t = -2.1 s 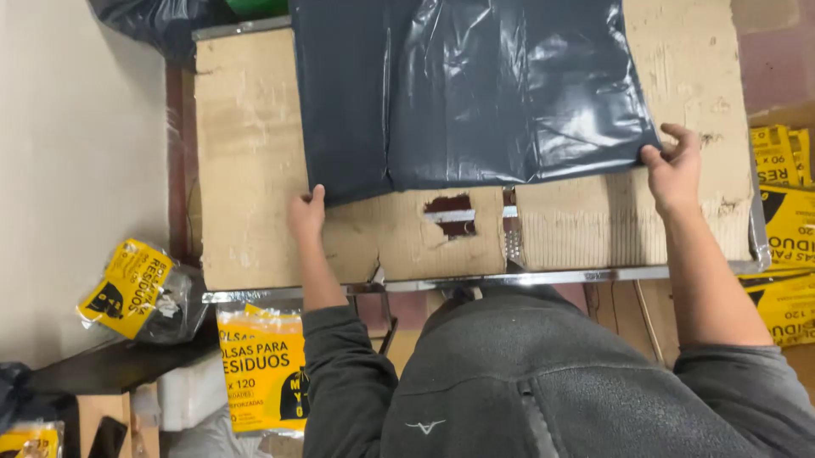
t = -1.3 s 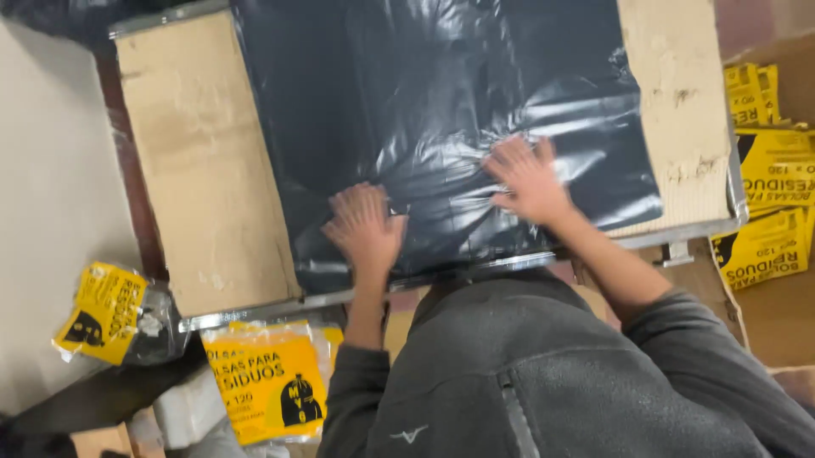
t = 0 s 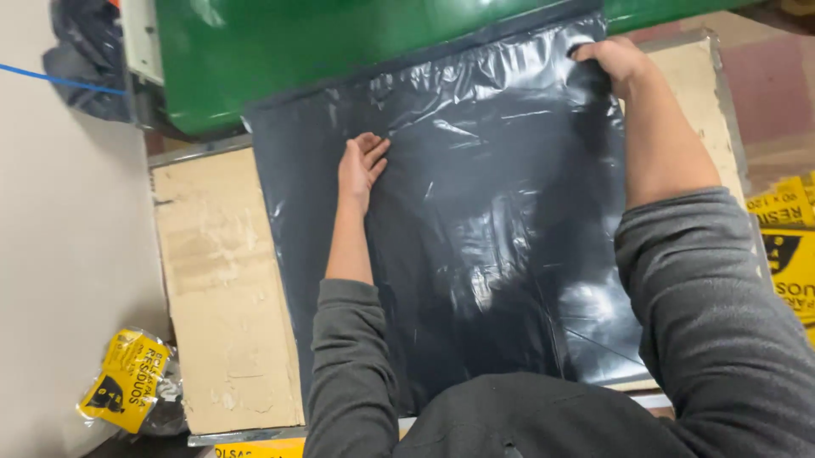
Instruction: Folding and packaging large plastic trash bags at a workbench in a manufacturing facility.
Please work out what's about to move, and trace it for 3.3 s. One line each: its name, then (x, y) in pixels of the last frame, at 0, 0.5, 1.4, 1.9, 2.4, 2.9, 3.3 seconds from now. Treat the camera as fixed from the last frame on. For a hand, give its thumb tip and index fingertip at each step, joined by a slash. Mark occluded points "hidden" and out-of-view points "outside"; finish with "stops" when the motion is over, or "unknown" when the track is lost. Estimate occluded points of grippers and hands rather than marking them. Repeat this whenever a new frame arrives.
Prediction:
stack of black trash bags: (452, 216) (434, 270) (463, 262) (471, 260) (493, 289) (548, 270) (578, 247)
left hand: (349, 138)/(371, 133) (174, 221)/(241, 206) (295, 317)/(298, 309) (414, 307)/(380, 268) (399, 289)/(362, 256) (440, 364)/(435, 354) (463, 233)/(468, 247)
right hand: (576, 55)/(573, 53) (594, 194)/(589, 183) (652, 303)/(657, 303) (491, 295)/(509, 246) (557, 259)/(590, 217) (482, 360)/(479, 319) (590, 317)/(562, 311)

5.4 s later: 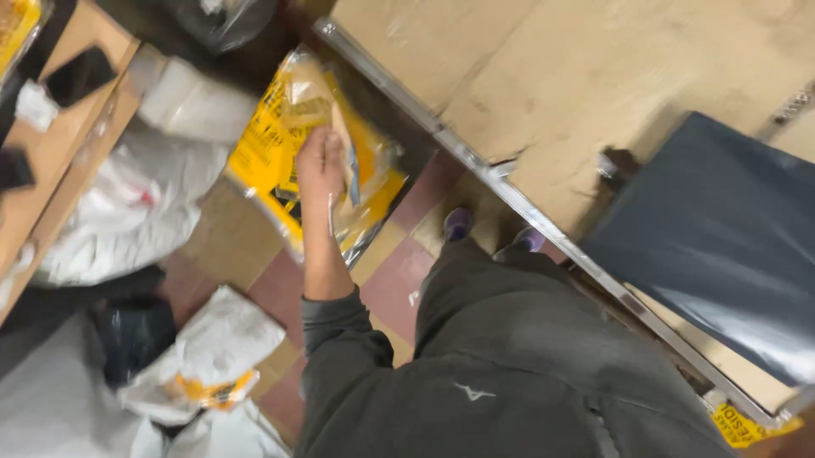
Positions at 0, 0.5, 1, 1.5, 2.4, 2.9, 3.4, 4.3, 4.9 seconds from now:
stack of black trash bags: hidden (635, 227) (595, 190) (610, 165) (532, 197) (560, 206) (794, 360) hidden hidden
yellow printed packaging sleeve: (303, 140) outside (518, 9) (580, 14) (557, 72) (628, 136) outside hidden hidden
stack of black trash bags: hidden hidden hidden hidden hidden hidden hidden (744, 108) (697, 146)
left hand: (339, 140)/(343, 136) (514, 113)/(512, 87) (493, 97)/(490, 90) (493, 137)/(492, 102) (441, 151)/(438, 126) (476, 200)/(478, 159) (692, 340)/(733, 337) (591, 229)/(590, 216) (570, 293)/(568, 292)

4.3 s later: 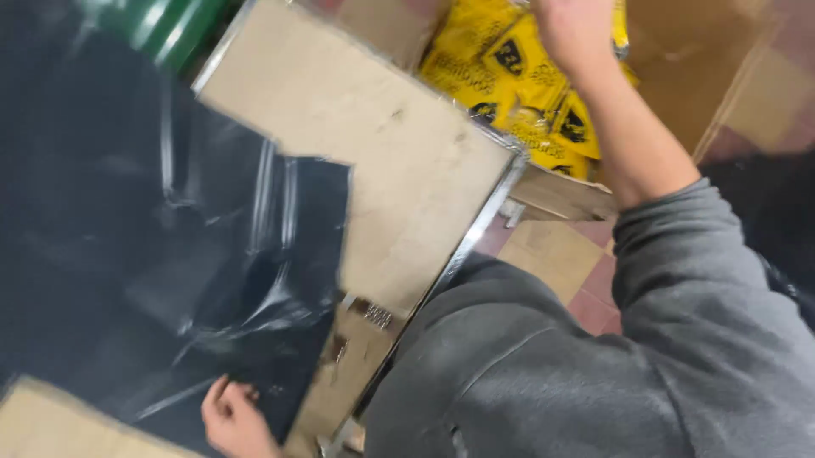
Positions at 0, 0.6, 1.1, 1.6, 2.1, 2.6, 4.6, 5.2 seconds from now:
stack of black trash bags: (166, 242) (219, 246) (216, 212) (164, 248) (218, 209) (219, 243) (255, 288) (296, 290)
left hand: (229, 382)/(223, 375) (329, 369)/(334, 364) (314, 308)/(318, 304) (362, 297)/(368, 286) (303, 349)/(292, 326) (151, 443)/(158, 406) (184, 308)/(174, 297) (110, 414)/(110, 402)

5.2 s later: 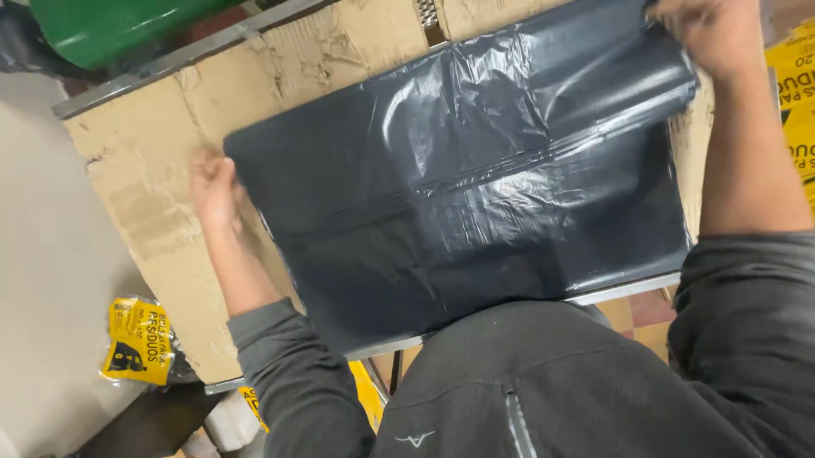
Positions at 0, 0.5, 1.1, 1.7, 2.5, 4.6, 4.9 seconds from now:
stack of black trash bags: (471, 178) (461, 152) (474, 144) (531, 166) (548, 129) hidden hidden
yellow printed packaging sleeve: (255, 405) (255, 405) (255, 405) (255, 405) (255, 405) (166, 311) (104, 338)
left hand: (224, 157)/(223, 141) (222, 164)/(205, 164) (440, 203)/(415, 168) (421, 188)/(377, 153) (445, 142)/(464, 170) (279, 270)/(283, 263) (270, 192)/(268, 188)

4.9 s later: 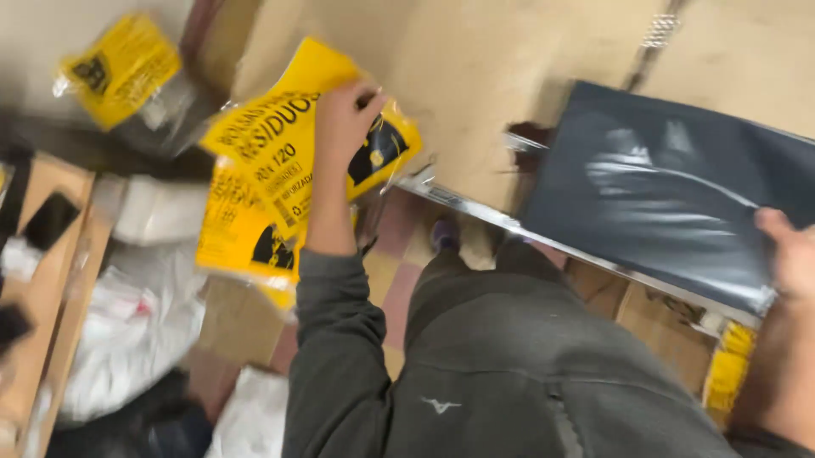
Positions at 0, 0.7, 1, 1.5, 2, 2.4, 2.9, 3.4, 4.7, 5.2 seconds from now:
stack of black trash bags: hidden (572, 176) (556, 167) (503, 170) (450, 201) (463, 218) (688, 386) outside hidden hidden
yellow printed packaging sleeve: (312, 137) (375, 23) (382, 2) (344, 38) (400, 58) (441, 131) (783, 387) outside hidden hidden
stack of black trash bags: hidden hidden hidden hidden hidden hidden outside (661, 125) (610, 95) (594, 155)
left hand: (380, 102)/(376, 98) (431, 45)/(429, 46) (433, 82)/(432, 82) (371, 156)/(357, 136) (360, 173)/(355, 145) (386, 242)/(397, 216) (568, 331)/(567, 327) (507, 151)/(510, 143) (610, 223)/(611, 207) (372, 207)/(371, 192)

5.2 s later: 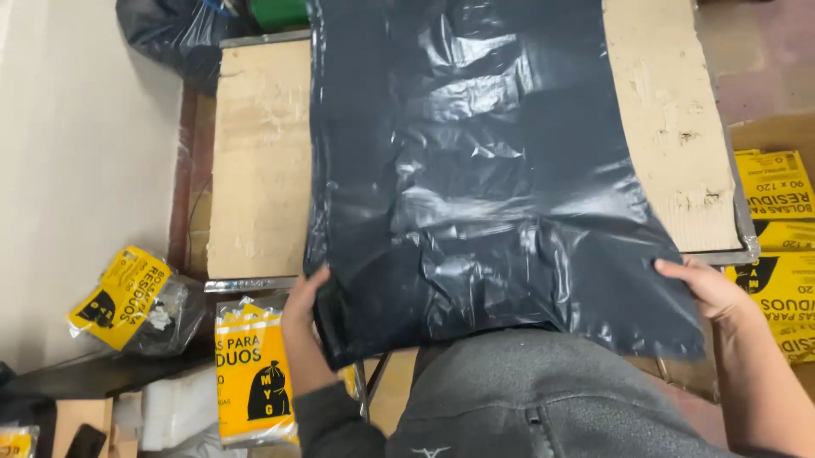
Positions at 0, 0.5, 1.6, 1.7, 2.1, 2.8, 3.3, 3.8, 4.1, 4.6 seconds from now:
stack of black trash bags: (484, 172) (468, 166) (461, 145) (452, 157) (428, 149) (446, 184) (441, 209) (454, 179) (471, 151) (462, 186)
left hand: (316, 267)/(320, 257) (230, 259)/(262, 211) (309, 194)/(311, 209) (301, 170)/(302, 179) (268, 155)/(258, 156) (337, 163)/(323, 132) (268, 186)/(253, 159) (259, 195)/(253, 187) (332, 258)/(334, 246) (404, 197)/(379, 168)
right hand: (662, 264)/(659, 266) outside/(799, 114) (617, 96)/(612, 105) (581, 71)/(587, 71) (546, 58)/(558, 49) (592, 73)/(600, 62) (566, 98)/(570, 81) (639, 98)/(645, 94) (619, 195)/(618, 179) (474, 170)/(488, 127)

